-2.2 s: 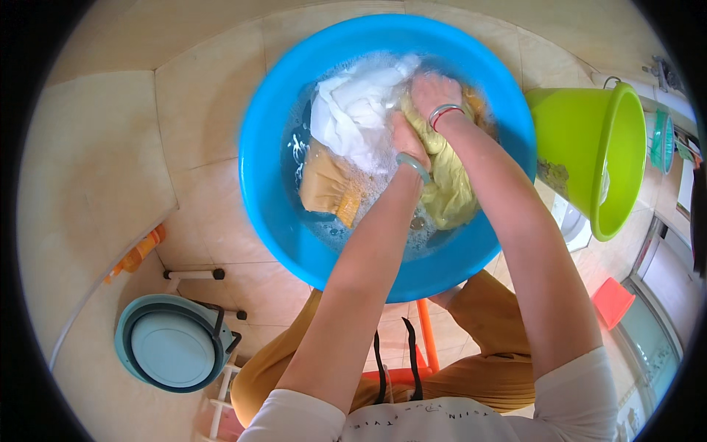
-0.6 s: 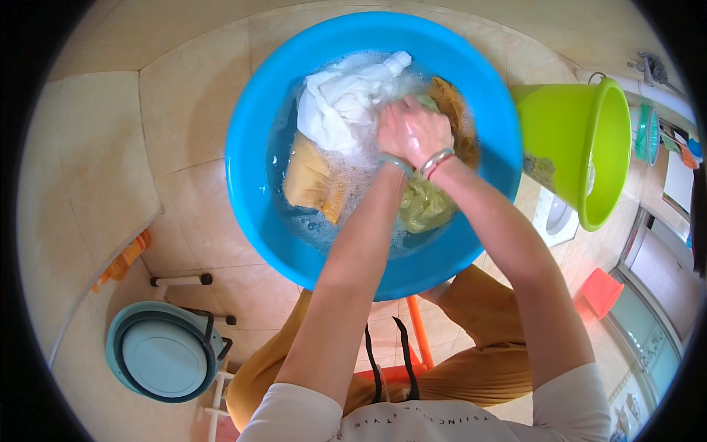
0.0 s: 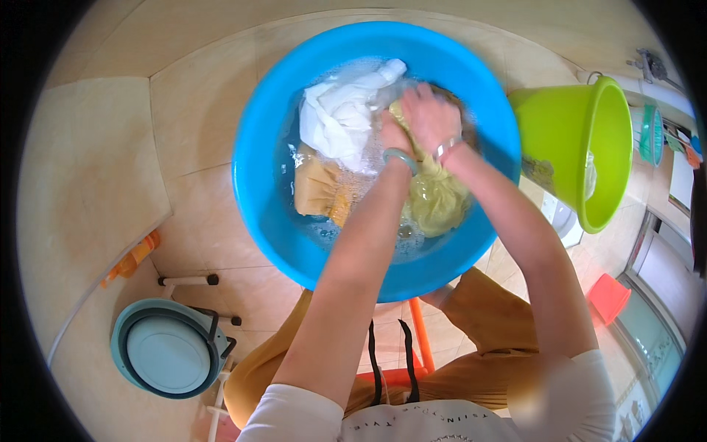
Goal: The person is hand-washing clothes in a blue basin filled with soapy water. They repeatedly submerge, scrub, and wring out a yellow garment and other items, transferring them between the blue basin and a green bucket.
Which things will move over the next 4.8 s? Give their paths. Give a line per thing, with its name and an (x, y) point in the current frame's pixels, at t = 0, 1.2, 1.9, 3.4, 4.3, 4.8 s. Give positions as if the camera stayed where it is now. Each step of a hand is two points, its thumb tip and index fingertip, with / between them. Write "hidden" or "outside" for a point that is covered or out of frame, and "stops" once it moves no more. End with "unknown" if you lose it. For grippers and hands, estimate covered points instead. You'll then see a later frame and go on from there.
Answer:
pale yellow garment: (433, 179) (419, 153) (432, 171) (411, 156) (431, 173) (407, 179)
left hand: (385, 108)/(405, 103) (392, 111)/(409, 111) (378, 110)/(393, 104) (394, 119)/(405, 124) (397, 170)/(398, 146) (385, 162)/(394, 131)
right hand: (411, 107)/(415, 107) (406, 163)/(415, 166) (407, 86)/(408, 91) (414, 189)/(422, 179) (440, 133)/(452, 97) (403, 122)/(415, 109)

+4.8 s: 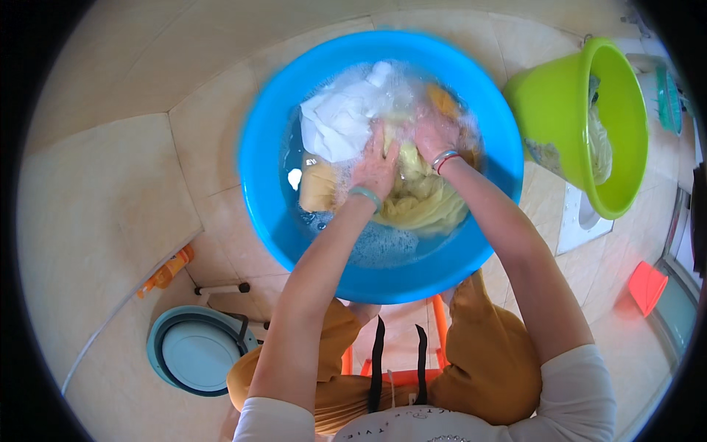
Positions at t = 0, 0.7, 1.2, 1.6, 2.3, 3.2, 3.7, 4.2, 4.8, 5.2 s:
pale yellow garment: (418, 180) (427, 177) (433, 186) (443, 180) (444, 180) (437, 182) (431, 171) (435, 180) (420, 183) (437, 178)
left hand: (394, 165)/(399, 134) (403, 137)/(404, 122) (386, 139)/(406, 135) (402, 129)/(414, 141) (398, 138)/(407, 133) (390, 137)/(405, 131) (404, 131)/(421, 130) (399, 139)/(411, 134) (388, 133)/(405, 132) (397, 142)/(407, 137)
right hand: (407, 125)/(418, 110) (420, 178)/(416, 148) (403, 136)/(409, 139) (420, 119)/(422, 119) (404, 104)/(408, 106) (404, 109)/(409, 112) (400, 180)/(404, 174) (406, 107)/(411, 109) (381, 155)/(390, 153) (398, 103)/(406, 106)

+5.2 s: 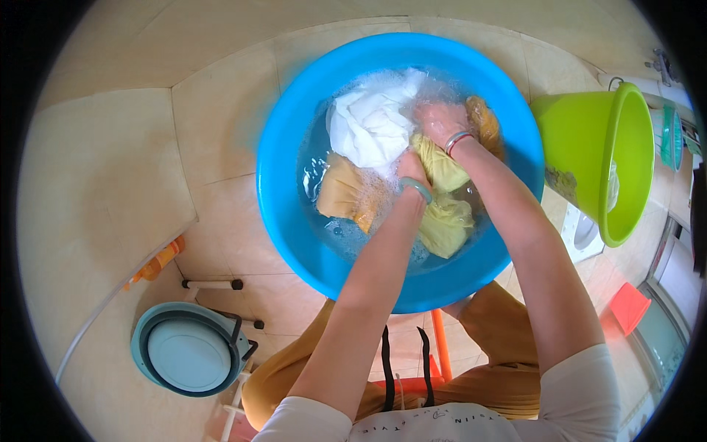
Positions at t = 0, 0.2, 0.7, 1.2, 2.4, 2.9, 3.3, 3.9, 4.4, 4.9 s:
pale yellow garment: (444, 188) (438, 196) (443, 201) (434, 198) (440, 183) (441, 190) (435, 179) (437, 190) (431, 180) (436, 191)
left hand: (406, 148)/(415, 143) (402, 138)/(417, 134) (409, 140)/(422, 136) (401, 139)/(415, 133) (416, 138)/(432, 137) (405, 138)/(422, 135) (409, 139)/(429, 135) (405, 144)/(420, 139) (414, 140)/(434, 134) (402, 143)/(418, 135)
right hand: (415, 109)/(422, 113) (407, 141)/(411, 140) (404, 136)/(416, 142) (402, 153)/(409, 153) (405, 193)/(414, 193) (417, 111)/(421, 111) (399, 198)/(409, 197) (395, 103)/(400, 104) (399, 194)/(409, 197) (398, 106)/(404, 106)

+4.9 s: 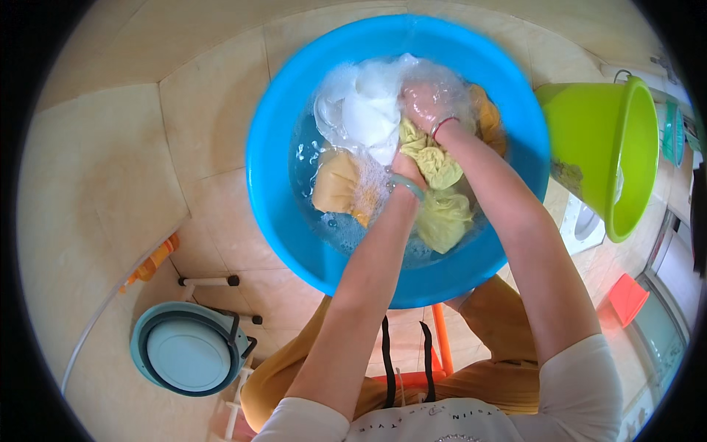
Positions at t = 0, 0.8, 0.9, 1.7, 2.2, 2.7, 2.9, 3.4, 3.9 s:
pale yellow garment: (440, 181) (444, 180) (442, 180) (440, 183) (431, 168) (434, 178) (428, 175) (430, 207) (436, 209)
left hand: (404, 131)/(420, 123) (406, 129)/(419, 122) (405, 128)/(417, 121) (403, 130)/(419, 127) (401, 129)/(423, 123) (402, 126)/(421, 121) (392, 128)/(412, 123) (470, 239)/(479, 210) (427, 201)/(437, 171)
right hand: (400, 93)/(406, 93) (402, 91)/(406, 93) (402, 92)/(407, 94) (403, 90)/(409, 97) (399, 180)/(407, 186) (404, 87)/(410, 89) (441, 101)/(437, 117) (427, 187)/(452, 134) (434, 192)/(441, 161)

